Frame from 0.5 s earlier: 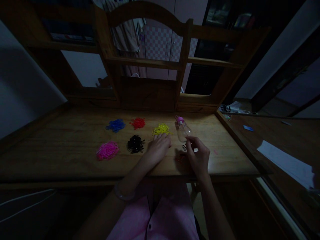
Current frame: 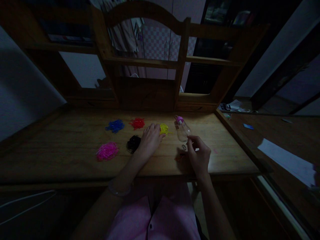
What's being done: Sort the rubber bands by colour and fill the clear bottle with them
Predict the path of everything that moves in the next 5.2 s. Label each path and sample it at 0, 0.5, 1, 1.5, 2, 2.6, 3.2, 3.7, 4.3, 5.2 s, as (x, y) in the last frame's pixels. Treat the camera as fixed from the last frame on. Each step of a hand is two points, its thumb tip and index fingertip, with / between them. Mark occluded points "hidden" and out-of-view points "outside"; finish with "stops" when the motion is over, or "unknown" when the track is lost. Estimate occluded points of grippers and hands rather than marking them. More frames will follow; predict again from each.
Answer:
black rubber band: (184, 147) (184, 147) (184, 147) (184, 147) (184, 147) (184, 147) hidden hidden hidden (175, 142)
left hand: (164, 134)/(162, 132) (185, 160)/(182, 156) (183, 159)/(184, 157) (176, 156)/(180, 154) (176, 151)/(175, 150) (171, 141)/(176, 138) (182, 149)/(184, 150) (182, 156)/(186, 157) (180, 153)/(183, 155) (175, 143)/(174, 142)
right hand: (191, 141)/(188, 138) (195, 140)/(192, 138) (194, 140)/(191, 138) (193, 140)/(191, 138) (193, 140)/(190, 138) (192, 140)/(190, 138) (194, 140)/(191, 138) (193, 140)/(191, 138) (193, 140)/(190, 138) (178, 147)/(175, 143)

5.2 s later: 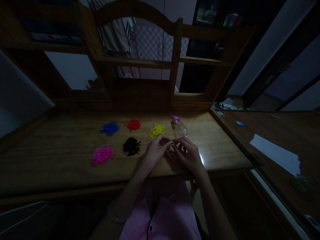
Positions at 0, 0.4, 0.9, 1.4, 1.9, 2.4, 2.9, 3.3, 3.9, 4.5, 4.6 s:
black rubber band: (172, 142) (170, 143) (127, 144) (127, 144) hidden hidden hidden hidden hidden hidden hidden
red rubber band: (172, 158) (172, 158) (172, 158) (171, 158) (171, 157) (170, 156) (167, 151) (140, 127) hidden hidden hidden
red rubber band: hidden hidden hidden hidden hidden hidden hidden hidden (178, 147) (168, 155) (167, 155)
left hand: (172, 143)/(171, 141) (170, 145)/(171, 141) (126, 144)/(128, 142) (126, 145)/(126, 143) (171, 161)/(171, 158) (167, 157)/(170, 159) (166, 152)/(168, 154) (141, 128)/(142, 128) (154, 140)/(155, 142) (166, 159)/(165, 152) (167, 159)/(167, 155)
right hand: (175, 146)/(171, 142) (176, 147)/(171, 144) (178, 145)/(175, 141) (180, 144)/(177, 142) (186, 140)/(184, 139) (186, 140)/(183, 140) (181, 142)/(179, 144) (181, 144)/(178, 146) (180, 148)/(178, 148) (173, 154)/(173, 153) (170, 157)/(169, 156)

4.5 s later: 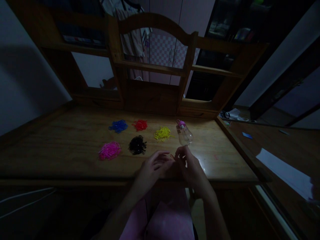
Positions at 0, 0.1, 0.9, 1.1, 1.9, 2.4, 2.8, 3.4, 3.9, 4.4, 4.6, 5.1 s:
red rubber band: (174, 158) (172, 158) (137, 121) hidden hidden hidden hidden hidden hidden hidden hidden hidden
small bunch of pink rubber bands: hidden hidden (180, 161) (180, 161) (181, 162) (178, 161) (177, 162) (179, 161) (180, 154) (178, 153) stops
left hand: (171, 162)/(170, 155) (172, 161)/(172, 158) (138, 122)/(137, 119) (149, 127)/(149, 124) (181, 161)/(182, 164) (179, 158)/(181, 158) (178, 158)/(179, 159) (180, 160)/(180, 161) (180, 152)/(181, 151) (178, 152)/(179, 149) stops
right hand: (178, 157)/(178, 156) (175, 160)/(174, 159) (197, 160)/(194, 156) (191, 162)/(188, 161) (191, 166)/(191, 165) (187, 164)/(189, 163) (188, 160)/(190, 159) (188, 159)/(192, 159) (183, 154)/(185, 152) (189, 153)/(189, 151) (186, 154)/(186, 151) (186, 154)/(184, 152)

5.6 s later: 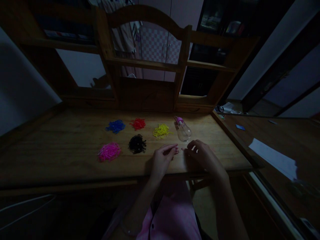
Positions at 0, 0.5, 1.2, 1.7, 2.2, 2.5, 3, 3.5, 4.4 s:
right hand: (188, 150)/(189, 150) (184, 150)/(185, 150) (179, 146)/(178, 147) (180, 148)/(179, 148) stops

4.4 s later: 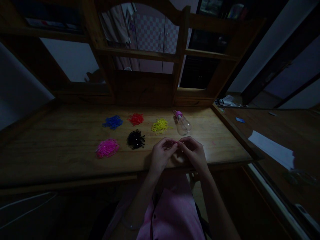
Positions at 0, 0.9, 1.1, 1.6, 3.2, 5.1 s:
small bunch of pink rubber bands: (178, 142) (178, 142) (178, 141) (170, 142) (94, 142) hidden
left hand: (178, 144)/(176, 144) (178, 143)/(177, 143) (179, 144)/(177, 143) (172, 141)/(169, 139) (95, 139)/(98, 142) (152, 145)/(153, 153)
right hand: (180, 143)/(180, 144) (180, 142)/(180, 143) (180, 142)/(180, 143) (185, 138)/(182, 142) (184, 140)/(182, 144) (182, 128)/(184, 121)

